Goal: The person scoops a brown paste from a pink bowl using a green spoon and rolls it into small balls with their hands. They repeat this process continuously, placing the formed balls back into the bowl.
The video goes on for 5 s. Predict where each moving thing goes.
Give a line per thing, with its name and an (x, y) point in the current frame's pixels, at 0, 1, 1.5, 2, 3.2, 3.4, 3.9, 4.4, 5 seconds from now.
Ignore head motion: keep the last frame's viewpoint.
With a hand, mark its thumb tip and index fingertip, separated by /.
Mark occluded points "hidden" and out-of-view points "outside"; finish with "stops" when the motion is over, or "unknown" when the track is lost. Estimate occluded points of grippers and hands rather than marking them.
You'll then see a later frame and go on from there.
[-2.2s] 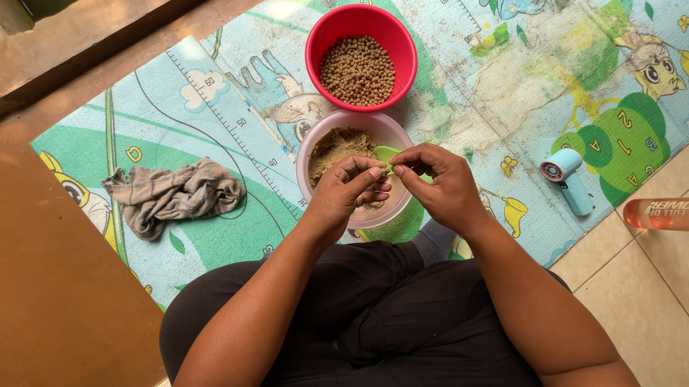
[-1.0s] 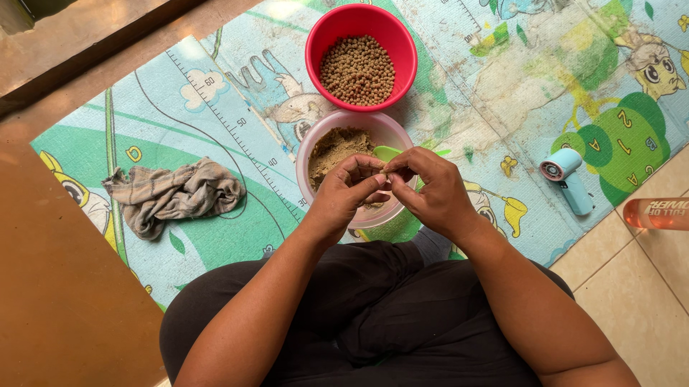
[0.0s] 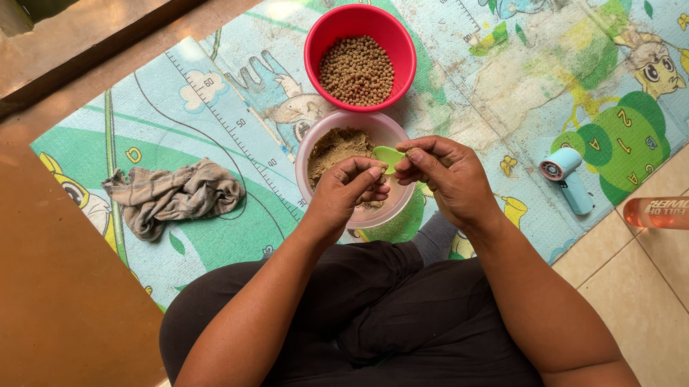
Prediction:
right hand: (419, 155)/(404, 149) (391, 179)/(389, 167) (400, 171)/(394, 161) (415, 159)/(402, 154) (392, 173)/(388, 159) (390, 180)/(386, 165) (403, 163)/(396, 154) (418, 155)/(408, 151) (390, 172)/(391, 161)

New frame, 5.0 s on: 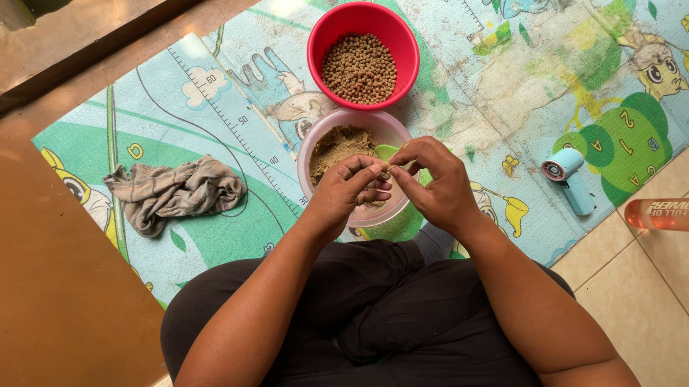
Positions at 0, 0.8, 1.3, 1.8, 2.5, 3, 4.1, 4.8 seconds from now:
rolled strip of brown paste: hidden hidden (377, 151) hidden hidden hidden (365, 186) hidden
left hand: (374, 166)/(383, 169) (365, 191)/(366, 191) (375, 148)/(380, 141) (368, 147)/(383, 148) (353, 150)/(368, 134) (372, 153)/(388, 144) (340, 141)/(391, 128) (353, 133)/(368, 109)
right hand: (393, 171)/(393, 160) (650, 102)/(616, 105) (640, 155)/(601, 161) (370, 133)/(367, 98) (375, 165)/(376, 103) (382, 182)/(379, 109) (380, 166)/(400, 87) (358, 244)/(351, 155)

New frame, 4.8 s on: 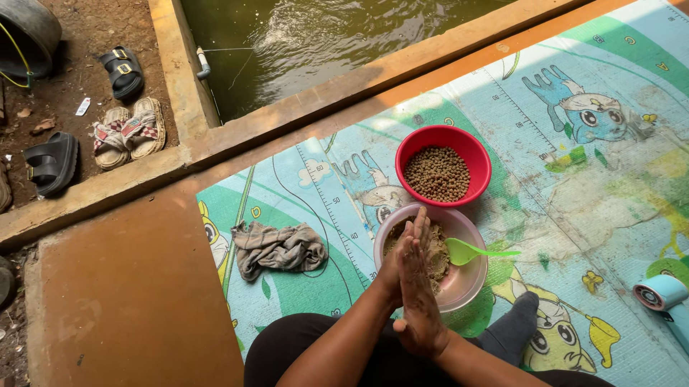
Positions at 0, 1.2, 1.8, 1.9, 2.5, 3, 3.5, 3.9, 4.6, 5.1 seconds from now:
left hand: (411, 225)/(427, 210) (436, 252)/(434, 244) (436, 248)/(436, 246) stops
right hand: (402, 309)/(405, 238) (455, 248)/(452, 240) (458, 243)/(457, 236) (454, 244)/(453, 237) (476, 234)/(465, 226) (452, 247)/(446, 235) (453, 249)/(450, 239) (459, 246)/(456, 238) (477, 224)/(470, 218) (449, 246)/(447, 237)

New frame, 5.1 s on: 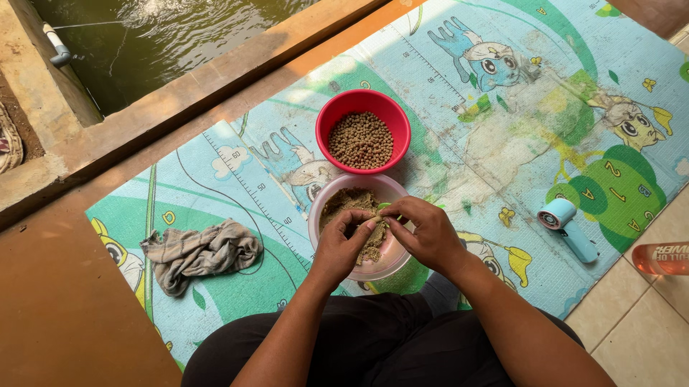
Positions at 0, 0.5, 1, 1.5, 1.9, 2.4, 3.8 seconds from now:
right hand: (387, 221)/(384, 211) (391, 219)/(385, 211) (399, 207)/(391, 203) (395, 210)/(390, 191) (387, 222)/(383, 212) (390, 214)/(383, 202) (383, 225)/(377, 211)

